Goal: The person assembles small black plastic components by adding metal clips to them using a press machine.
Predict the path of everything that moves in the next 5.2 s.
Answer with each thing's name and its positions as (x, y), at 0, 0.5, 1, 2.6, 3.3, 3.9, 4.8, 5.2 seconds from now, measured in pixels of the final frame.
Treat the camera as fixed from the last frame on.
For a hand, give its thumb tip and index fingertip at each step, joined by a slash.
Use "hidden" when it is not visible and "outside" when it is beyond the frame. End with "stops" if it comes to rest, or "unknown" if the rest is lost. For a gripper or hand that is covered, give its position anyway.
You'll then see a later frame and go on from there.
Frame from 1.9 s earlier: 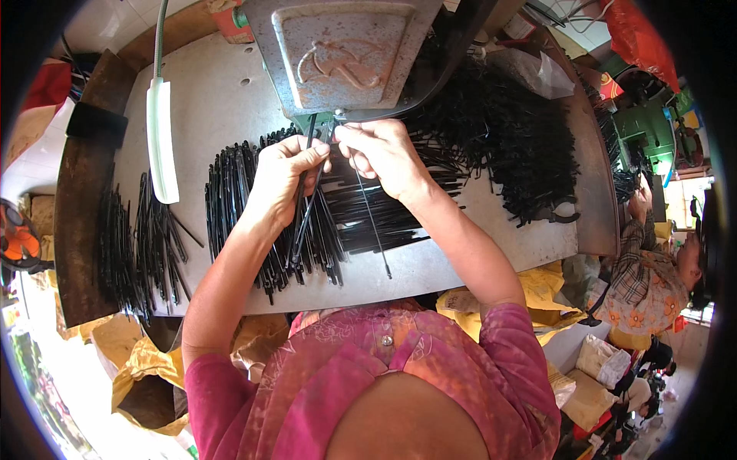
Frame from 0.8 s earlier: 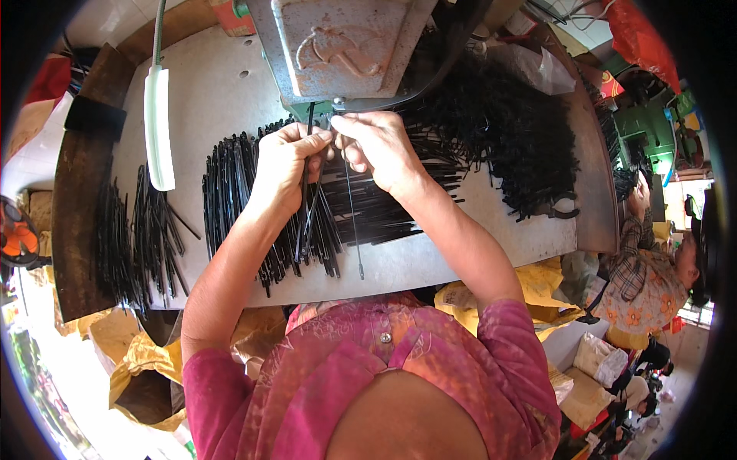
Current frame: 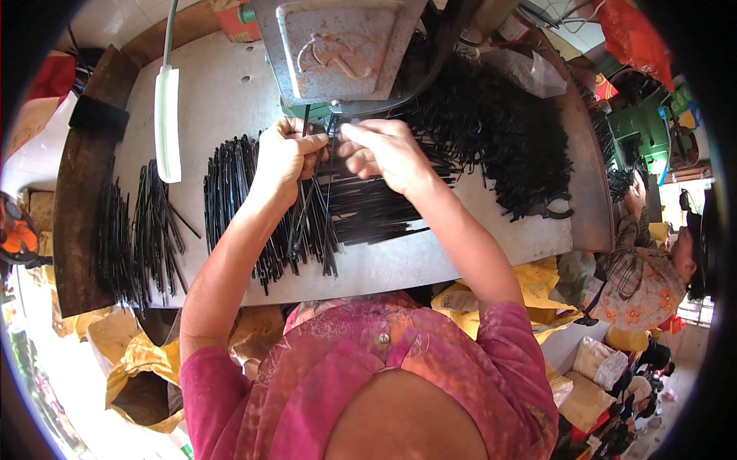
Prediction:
black hinged umbrella rib: (302, 184) (246, 187) hidden hidden hidden hidden hidden hidden
black umbrella rib: hidden hidden hidden (281, 176) (299, 138) (304, 133) (305, 128) (299, 131)
short black umbrella strut: hidden hidden hidden hidden (357, 153) (353, 136) stops
left hand: (325, 133)/(311, 132) (265, 157)/(258, 152) (335, 186)/(334, 181) (281, 180)/(281, 184) (310, 133)/(307, 144) (308, 135)/(309, 125) (312, 134)/(314, 124) (310, 139)/(311, 127)
right hand: (347, 128)/(343, 139) (428, 138)/(427, 141) (418, 149)/(421, 145) (377, 148)/(372, 138) (350, 152)/(347, 157) (346, 133)/(343, 136) stops

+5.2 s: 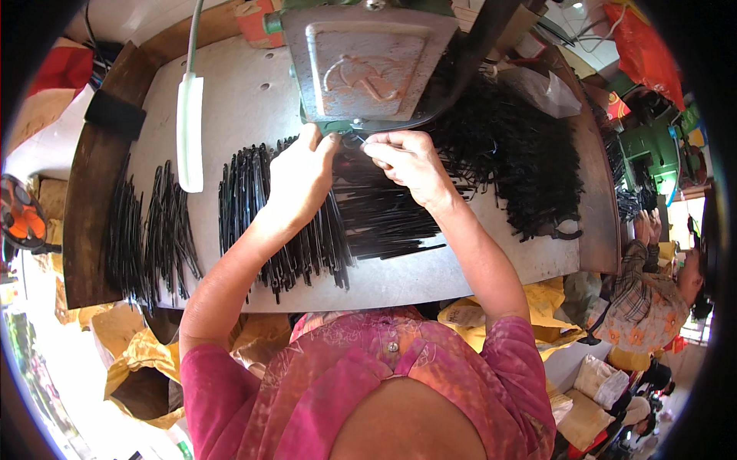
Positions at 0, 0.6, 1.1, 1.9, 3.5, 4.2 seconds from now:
black umbrella rib: (322, 141) (227, 244) (218, 239) hidden hidden hidden
short black umbrella strut: (371, 147) (393, 170) (397, 146) (373, 136) stops
left hand: (332, 150)/(333, 137) (231, 196)/(224, 196) (212, 201)/(212, 200) (327, 149)/(328, 136) (330, 149)/(334, 141) (330, 151)/(333, 140)
right hand: (368, 148)/(365, 149) (394, 159)/(391, 171) (403, 141)/(395, 145) (388, 129)/(380, 127) stops

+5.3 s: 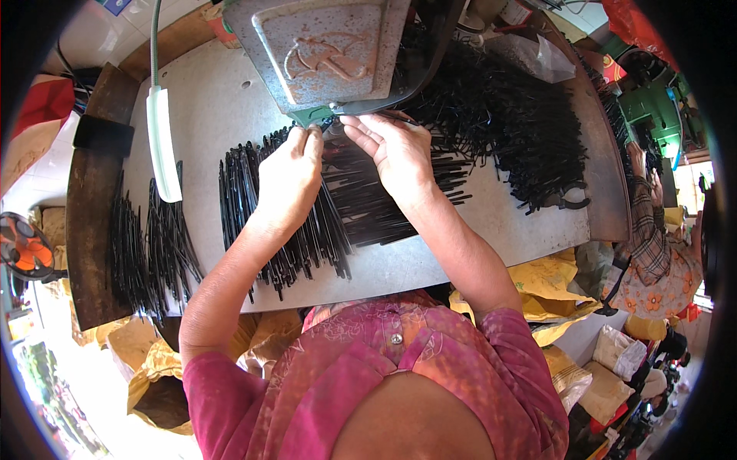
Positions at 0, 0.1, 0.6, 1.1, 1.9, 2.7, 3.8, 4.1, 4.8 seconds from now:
short black umbrella strut: (355, 118) (355, 118) (354, 117) (371, 157) (373, 118) (367, 113) (382, 136) (386, 142) (311, 190)
black hinged umbrella rib: (318, 129) (318, 129) (318, 128) (318, 179) (323, 142) (324, 120) (326, 130) (345, 141) (295, 191)
left hand: (308, 153)/(312, 130) (306, 153)/(313, 128) (306, 153)/(313, 131) (321, 183)/(321, 195) (358, 200)/(354, 195) (307, 113)/(312, 120) (305, 117)/(306, 124) (305, 129)/(306, 133) (320, 154)/(316, 157)
right hand: (369, 113)/(362, 109) (369, 112)/(360, 109) (370, 115)/(363, 111) (355, 158)/(355, 169) (391, 108)/(383, 110) (390, 106)/(376, 110) (390, 125)/(379, 131) (525, 153)/(522, 146) (429, 148)/(428, 137)

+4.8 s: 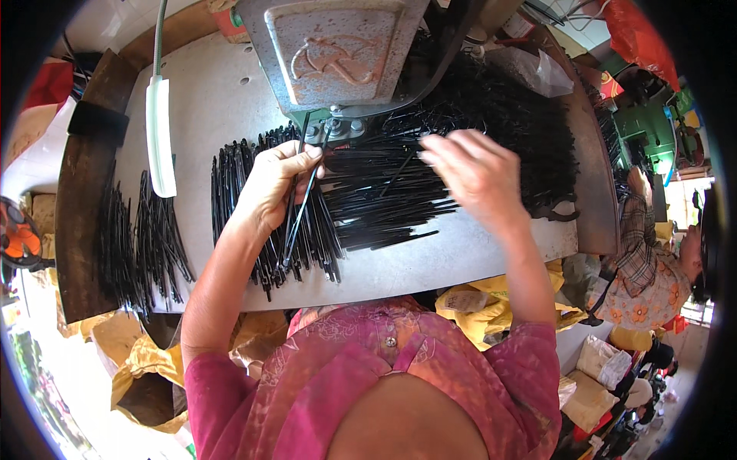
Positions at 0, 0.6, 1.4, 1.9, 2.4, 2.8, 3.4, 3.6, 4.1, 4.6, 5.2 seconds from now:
short black umbrella strut: (309, 190) (313, 191) (314, 195) (316, 195) (316, 194) (316, 195) (306, 206) (311, 194) (321, 189) stops
black hinged umbrella rib: (293, 190) (298, 189) (301, 191) (303, 191) (302, 192) (302, 192) (293, 192) (295, 189) (305, 189) stops
thin black wire rod: hidden (408, 195) (404, 197) (403, 198) (402, 203) (397, 203) (402, 201) (387, 201) (366, 203) (358, 204) (359, 207)
left hand: (321, 154)/(316, 157) (323, 152)/(319, 160) (327, 154)/(322, 159) (329, 151)/(324, 158) (327, 152)/(322, 159) (327, 152)/(321, 159) (336, 160)/(325, 166) (333, 147)/(321, 153) (336, 143)/(324, 150) stops
right hand: (430, 157)/(431, 145) (355, 126)/(348, 137) (352, 130)/(345, 140) (351, 129)/(348, 141) (351, 131)/(347, 143) (349, 131)/(347, 143) (358, 140)/(355, 147) (354, 135)/(347, 139) (346, 134)/(343, 142) stops

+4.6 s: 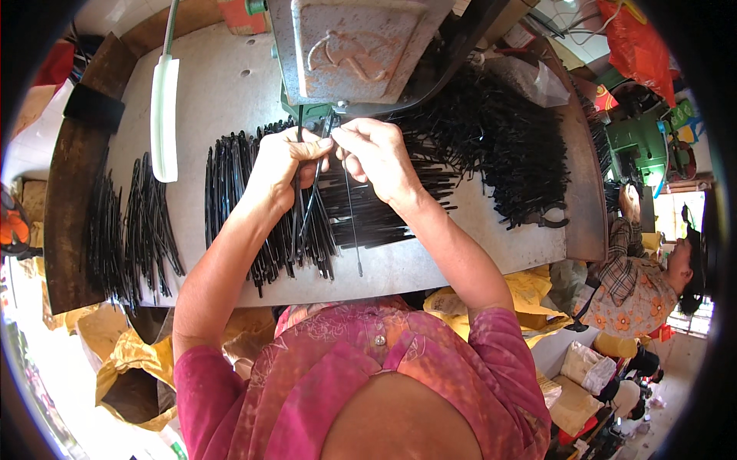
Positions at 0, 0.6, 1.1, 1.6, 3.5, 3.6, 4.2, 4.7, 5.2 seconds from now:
black hinged umbrella rib: (299, 186) (300, 189) (299, 186) (261, 183) (279, 252) (281, 252) (319, 202) (332, 204) (322, 196)
thin black wire rod: (350, 202) (351, 205) (348, 205) hidden (225, 264) (227, 263) (354, 243) (359, 238) (343, 216)
left hand: (331, 142)/(318, 147) (332, 140)/(321, 146) (331, 138)/(320, 145) (296, 141)/(284, 151) (277, 177)/(276, 238) (283, 177)/(283, 238) (353, 155)/(344, 194) (376, 186)/(365, 196) (364, 174)/(356, 187)
right hand: (339, 132)/(336, 142) (339, 132)/(338, 145) (338, 129)/(335, 139) (435, 134)/(428, 134) (401, 156)/(397, 156) (402, 158)/(398, 157) (391, 180)/(407, 180) (389, 167)/(383, 175) (388, 159)/(381, 167)

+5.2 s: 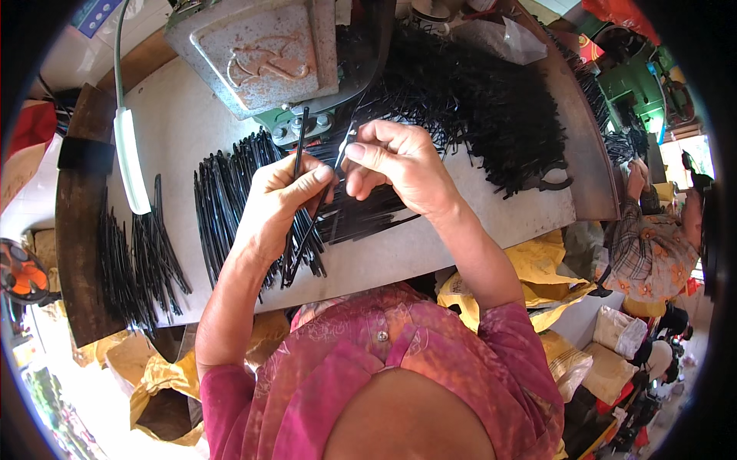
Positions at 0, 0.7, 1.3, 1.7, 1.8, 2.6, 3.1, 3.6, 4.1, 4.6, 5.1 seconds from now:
black-handled metal pliers: (549, 184) (543, 181) (619, 196) (441, 164) (394, 177) (350, 181) (354, 182) (359, 192) (535, 218) (552, 179) (552, 179)
black hinged umbrella rib: (294, 198) (338, 198) (317, 204) (288, 223) (281, 226) (276, 227) (276, 230) (252, 223) (270, 222) (313, 231) (297, 225)
thin black wire rod: (318, 213) (333, 220) (344, 226) (327, 233) (318, 238) hidden hidden hidden (288, 216) (325, 234) (304, 230)
left hand: (331, 168)/(327, 182) (354, 175)/(350, 180) (340, 167)/(345, 163) (305, 194)/(316, 182) (297, 201)/(307, 186) (289, 212)/(295, 198) (295, 220)/(297, 204) (267, 201)/(268, 185) (271, 180)/(289, 172) (325, 185)/(337, 186) (311, 191)/(304, 190)
right hand: (352, 149)/(348, 158) (555, 197)/(555, 182) (591, 187)/(590, 163) (454, 183)/(449, 167) (435, 181)/(425, 159) (400, 162)/(390, 146) (398, 164)/(388, 143) (417, 184)/(391, 150) (550, 228)/(546, 206) (382, 174)/(367, 158) (321, 154)/(321, 161)

